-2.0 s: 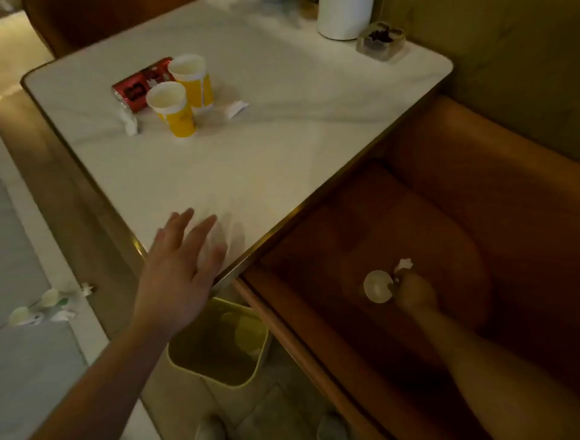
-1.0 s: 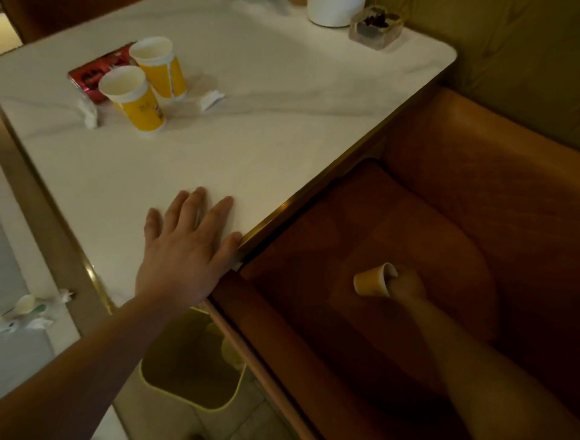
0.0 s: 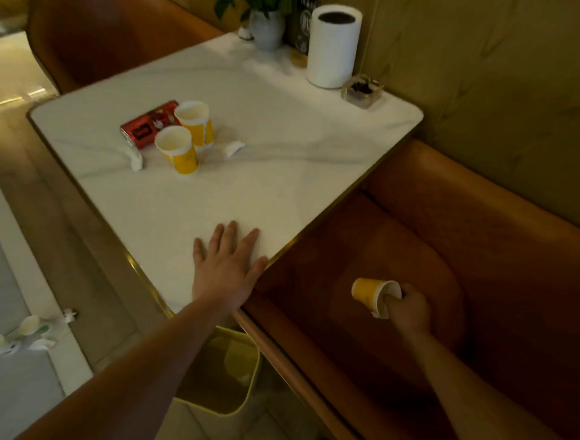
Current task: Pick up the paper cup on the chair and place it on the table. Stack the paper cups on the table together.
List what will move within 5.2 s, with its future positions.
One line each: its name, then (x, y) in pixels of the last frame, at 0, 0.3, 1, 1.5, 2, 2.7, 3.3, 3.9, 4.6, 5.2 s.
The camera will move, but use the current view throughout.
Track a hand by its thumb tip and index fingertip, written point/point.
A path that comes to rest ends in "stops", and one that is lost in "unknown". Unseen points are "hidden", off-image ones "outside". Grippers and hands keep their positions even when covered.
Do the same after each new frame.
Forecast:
yellow paper cup: (374, 295) (353, 285) (196, 189) (188, 138) (169, 122) (178, 147) (123, 134) (123, 125) (110, 129) (66, 132)
yellow paper cup: (179, 151) (179, 151) (179, 151) (179, 151) (179, 151) (172, 148) (124, 155) (126, 145) (117, 143) (78, 145)
yellow paper cup: (196, 123) (196, 123) (196, 123) (196, 123) (196, 123) (196, 123) (197, 121) (204, 125) (158, 145) (96, 136)
small white tissue scrap: (377, 314) (355, 310) (203, 220) (194, 163) (189, 166) (184, 169) (193, 135) (190, 153) (188, 132) hidden
left hand: (263, 256)/(254, 228) (224, 268)/(231, 244) (143, 233)/(151, 221) (127, 201)/(132, 188) (114, 196)/(122, 180) (106, 173)/(112, 150) (125, 156)/(128, 122) (128, 149)/(125, 114) (124, 144)/(120, 85) (88, 146)/(69, 101)
right hand: (386, 298)/(389, 291) (365, 284)/(367, 277) (212, 192)/(215, 200) (202, 145)/(202, 146) (171, 121)/(183, 125) (179, 150)/(185, 158) (190, 98)/(200, 124) (199, 114)/(197, 120) (143, 127)/(154, 128) (206, 152)/(224, 143)

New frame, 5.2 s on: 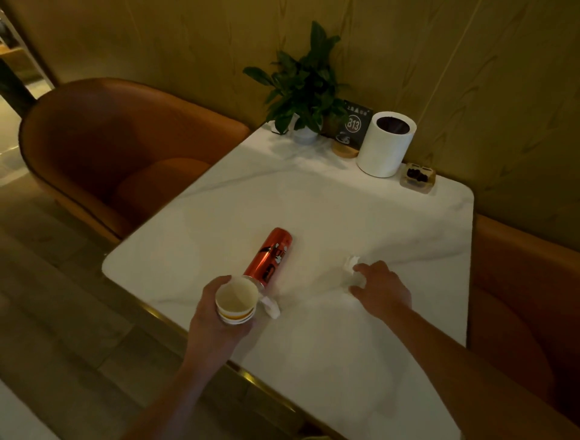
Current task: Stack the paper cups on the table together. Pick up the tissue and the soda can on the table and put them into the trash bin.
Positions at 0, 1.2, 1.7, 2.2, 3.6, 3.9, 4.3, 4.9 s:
yellow paper cup: (236, 316) (222, 322) (222, 319) (201, 309) (196, 271) (197, 270) (213, 276) (289, 399)
yellow paper cup: (236, 321) (223, 327) (223, 322) (203, 313) (198, 277) (199, 276) (214, 281) (287, 399)
yellow paper cup: (237, 298) (223, 303) (224, 300) (205, 291) (205, 257) (207, 258) (224, 261) (302, 370)
red soda can: (268, 258) (268, 258) (268, 258) (268, 258) (267, 258) (272, 259) (287, 268) (375, 388)
crumpled white tissue: (270, 307) (268, 303) (277, 304) (296, 293) hidden hidden hidden outside
left hand: (256, 323)/(233, 281) (248, 324)/(216, 287) (247, 321)/(214, 283) (226, 315)/(193, 279) (215, 281)/(196, 246) (215, 283)/(195, 249) (229, 290)/(219, 252) (307, 432)/(301, 357)
right hand: (350, 286)/(355, 268) (263, 309)/(271, 295) (279, 308)/(281, 308) (299, 295)/(293, 293) (243, 242)/(271, 261) (250, 254)/(271, 264) (267, 265)/(281, 277) (355, 395)/(369, 388)

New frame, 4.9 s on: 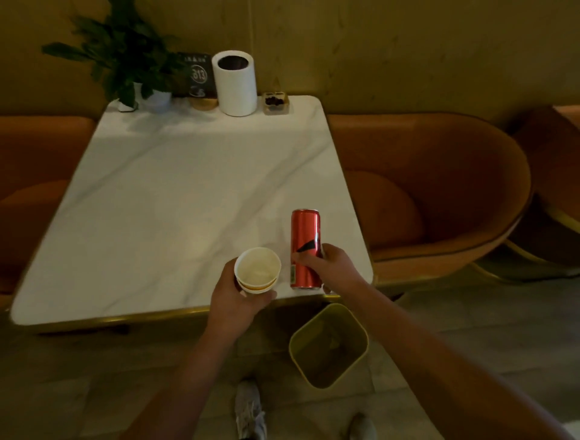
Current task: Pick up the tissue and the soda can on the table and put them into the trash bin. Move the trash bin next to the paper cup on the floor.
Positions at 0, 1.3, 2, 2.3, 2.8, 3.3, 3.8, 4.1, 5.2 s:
yellow paper cup: (256, 287) (325, 359) hidden hidden hidden hidden hidden hidden hidden
yellow paper cup: (256, 291) (311, 369) (304, 352) (307, 354) (319, 357) (319, 358) (316, 363) (301, 387) outside
yellow paper cup: (257, 269) (324, 349) (316, 343) (317, 344) hidden hidden hidden hidden hidden
red soda can: (306, 249) (351, 349) (330, 344) (324, 338) (318, 340) (316, 345) (308, 351) (291, 376) outside
yellow-green trash bin: (328, 346) (328, 346) (328, 346) (328, 346) (325, 350) (327, 347) (323, 346) (308, 369) outside
left hand: (278, 295)/(251, 259) (337, 368)/(316, 341) (325, 351)/(299, 334) (316, 345)/(305, 339) (316, 358)/(317, 347) (314, 368)/(297, 363) (300, 377)/(293, 375) (286, 408)/(280, 410) outside
right hand: (294, 255)/(303, 251) (340, 349)/(349, 345) (326, 342)/(330, 336) (337, 344)/(336, 344) (353, 337)/(351, 339) (365, 340)/(365, 331) (360, 334)/(358, 333) (344, 352)/(343, 351) outside

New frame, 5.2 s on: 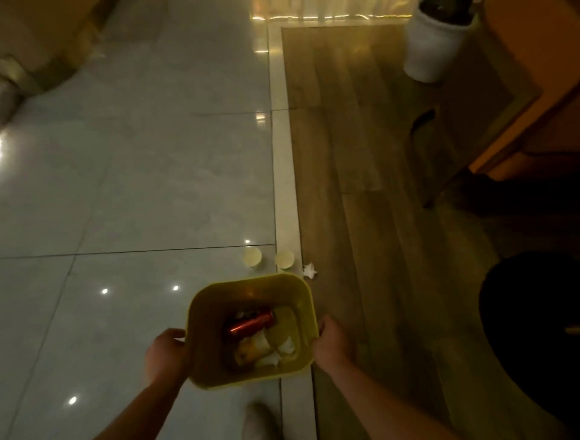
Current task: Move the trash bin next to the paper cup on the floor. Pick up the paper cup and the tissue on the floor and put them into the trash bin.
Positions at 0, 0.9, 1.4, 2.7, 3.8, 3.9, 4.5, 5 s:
yellow paper cup: (252, 348) (201, 329) (206, 331) stops
red soda can: (251, 324) (195, 310) (201, 316) stops
yellow-green trash bin: (252, 331) (180, 314) (197, 318) stops
white paper cup with panda print: (252, 258) (252, 258) (252, 258) (268, 261) (263, 281) (263, 282) (264, 288) (263, 289)
white paper cup with green print: (285, 260) (285, 260) (284, 258) (274, 240) (254, 270) (254, 272) (258, 280) (259, 282)
left hand: (194, 341)/(186, 336) (155, 342)/(126, 337) (293, 269)/(280, 252) (279, 268)/(266, 255) (275, 282)/(248, 256) (274, 283)/(249, 257) (275, 291)/(251, 268) (275, 291)/(252, 270)
right hand: (318, 337)/(316, 334) (231, 295)/(233, 294) (283, 259)/(281, 240) (274, 252)/(272, 230) (294, 261)/(288, 249) (305, 272)/(293, 261) (303, 269)/(297, 271) (288, 284)/(274, 287)

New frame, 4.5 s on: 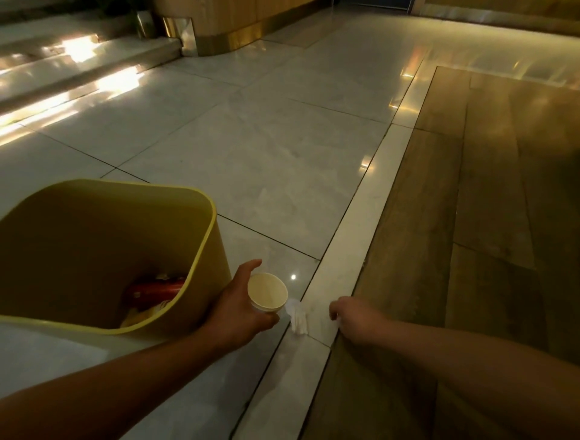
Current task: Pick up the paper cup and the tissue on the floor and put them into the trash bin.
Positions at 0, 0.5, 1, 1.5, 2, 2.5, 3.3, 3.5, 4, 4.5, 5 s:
white paper cup with panda print: (265, 303) (264, 305) (264, 306) (269, 305) (304, 284) (139, 96) (58, 267) (59, 273) (85, 293) (93, 305) (93, 305)
white paper cup with green print: (267, 291) (267, 295) (268, 297) (273, 298) (308, 270) (145, 38) (81, 238) (84, 247) (96, 285) hidden hidden
long folded white tissue: (297, 318) (304, 314) (312, 310) (320, 258) (324, 239) (314, 205) (179, 189) (149, 216) (146, 259) (156, 272) hidden
left hand: (279, 318)/(263, 257) (280, 320)/(263, 262) (278, 324)/(267, 273) (281, 326)/(274, 278) (326, 300)/(305, 237) (193, 76)/outside (84, 277)/(93, 214) (80, 284)/(94, 225) (77, 294)/(102, 229) (38, 240)/(15, 185) (45, 243)/(9, 193)
right hand: (346, 318)/(334, 317) (311, 328)/(287, 319) (323, 300)/(317, 298) (329, 252)/(326, 248) (331, 228)/(329, 226) (324, 196)/(320, 195) (188, 168)/(182, 164) (139, 190)/(134, 182) (125, 241)/(125, 229) (136, 256)/(142, 248) (130, 248)/(138, 234)

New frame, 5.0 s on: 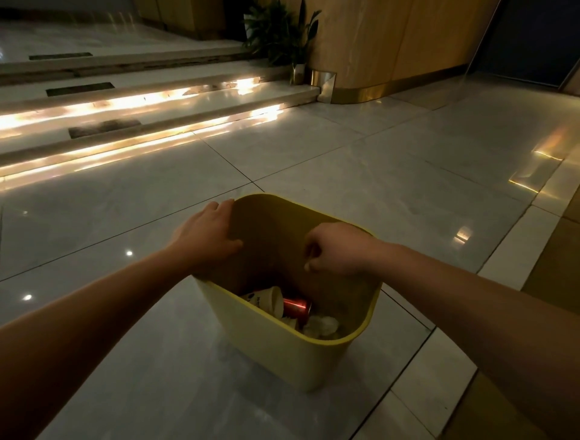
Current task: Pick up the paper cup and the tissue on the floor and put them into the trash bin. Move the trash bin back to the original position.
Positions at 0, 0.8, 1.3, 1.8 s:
red soda can: (294, 308) (297, 308) (346, 295) (459, 359)
yellow-green trash bin: (288, 290) (290, 289) (360, 273) (533, 354)
white paper cup with panda print: (264, 303) (270, 303) (327, 291) (455, 343)
crumpled white tissue: (322, 326) (327, 327) (387, 317) (537, 404)
left hand: (244, 238)/(233, 194) (214, 213)/(224, 208) (275, 195)/(281, 194) (427, 253)/(425, 252)
right hand: (304, 264)/(307, 253) (370, 267)/(368, 261) (466, 257)/(451, 249) outside

